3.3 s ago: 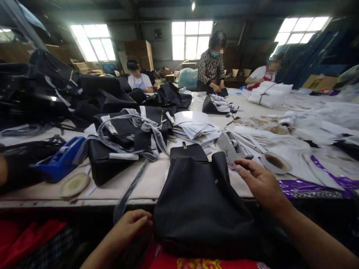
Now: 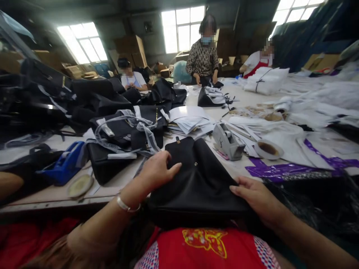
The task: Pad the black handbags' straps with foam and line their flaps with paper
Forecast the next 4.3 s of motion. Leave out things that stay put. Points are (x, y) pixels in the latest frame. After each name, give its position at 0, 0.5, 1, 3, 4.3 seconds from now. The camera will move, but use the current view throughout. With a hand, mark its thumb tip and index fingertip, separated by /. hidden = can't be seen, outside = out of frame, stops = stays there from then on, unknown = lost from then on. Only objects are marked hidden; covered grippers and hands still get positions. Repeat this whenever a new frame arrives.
black handbag: (195, 182) (192, 187) (194, 188) (189, 185) (179, 191)
left hand: (181, 165)/(172, 161) (171, 190)/(161, 185) (180, 171)/(169, 170) (167, 153)/(168, 159) (157, 203)/(151, 204)
right hand: (227, 188)/(230, 190) (223, 195)/(226, 193) (223, 204)/(225, 200) (205, 167)/(205, 162) (159, 152)/(163, 153)

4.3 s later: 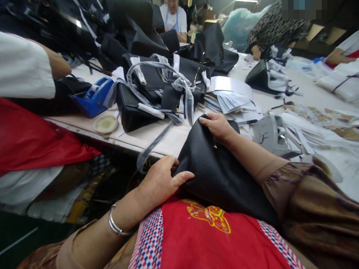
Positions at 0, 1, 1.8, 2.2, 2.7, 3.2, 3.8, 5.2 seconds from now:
black handbag: (216, 170) (226, 169) (228, 163) (237, 163) (223, 161) (225, 160) hidden hidden
left hand: (191, 172)/(180, 169) (239, 154)/(242, 147) (226, 161)/(236, 144) (233, 161)/(245, 149) (219, 155)/(218, 137) (240, 164)/(248, 144) unknown
right hand: (199, 120)/(200, 123) (195, 173)/(188, 151) (246, 161)/(241, 156) (259, 154)/(256, 138) (229, 162)/(236, 142) (244, 153)/(237, 150) (242, 90)/(243, 88) (239, 90)/(238, 83)

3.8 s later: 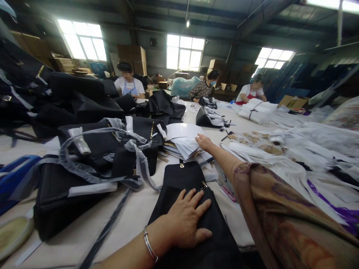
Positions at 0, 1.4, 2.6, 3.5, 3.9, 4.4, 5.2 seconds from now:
black handbag: hidden hidden (187, 219) (203, 268) stops
thin white paper sheet: (184, 132) (180, 132) (179, 134) (198, 180) (196, 189) (184, 196) (187, 201)
right hand: (193, 138)/(194, 136) (192, 138)/(190, 132) (189, 139)/(189, 140) (190, 212)/(191, 215) (203, 228)/(191, 195) (200, 221)/(200, 221) (208, 215)/(196, 204)

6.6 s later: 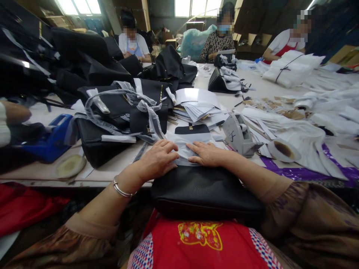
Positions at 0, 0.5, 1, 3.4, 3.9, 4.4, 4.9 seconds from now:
thin white paper sheet: (188, 148) (190, 151) (187, 141) (197, 151) (193, 156) stops
white foam strip: hidden hidden hidden (305, 118) (183, 140) (188, 140) (183, 139)
left hand: (176, 166)/(178, 160) (178, 169)/(175, 170) (203, 147)/(205, 142) (208, 161)/(205, 146) (206, 162)/(204, 147) (207, 162)/(198, 141) (207, 162)/(198, 141)
right hand: (188, 159)/(187, 144) (187, 162)/(188, 146) (187, 162)/(185, 142) (332, 147)/(315, 137) (199, 141)/(196, 140) (201, 143)/(198, 142) (197, 142)/(195, 142)

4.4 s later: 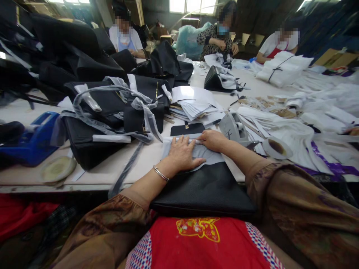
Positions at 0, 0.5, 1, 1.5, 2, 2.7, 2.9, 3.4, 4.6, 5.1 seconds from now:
black handbag: (199, 181) (199, 181) (199, 181) (196, 183) (197, 172) (204, 183) (203, 184) (201, 185) (205, 186) (205, 185)
thin white paper sheet: (193, 153) (192, 153) (192, 151) (191, 155) (195, 156) (190, 162) (188, 163) hidden (196, 169) (195, 169)
left hand: (205, 161)/(196, 140) (205, 162)/(196, 140) (205, 162)/(199, 142) (206, 163)/(197, 143) (206, 165)/(200, 143) (196, 180)/(199, 172) (201, 191)/(204, 179) unknown
right hand: (199, 142)/(196, 141) (195, 141)/(192, 141) (198, 142)/(192, 142) (184, 133)/(186, 129) (189, 129)/(190, 129) (199, 150)/(197, 151) (197, 151)/(197, 152) (197, 160)/(197, 162) (216, 171)/(210, 167) (216, 170)/(210, 164)

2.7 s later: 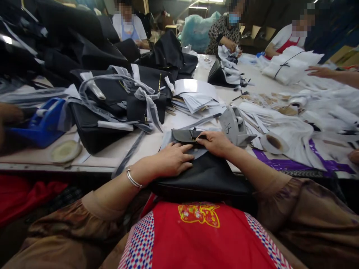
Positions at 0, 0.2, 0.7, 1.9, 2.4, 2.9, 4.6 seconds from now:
thin white paper sheet: (188, 150) (186, 150) hidden (193, 157) (192, 157) (198, 156) (192, 156)
left hand: (192, 165)/(196, 160) (196, 174)/(200, 166) unknown
right hand: (197, 141)/(196, 141) (195, 141)/(195, 142) (194, 149)/(194, 151) (212, 159)/(207, 156) (212, 159)/(206, 154) (215, 159)/(210, 155) (213, 151)/(211, 155)

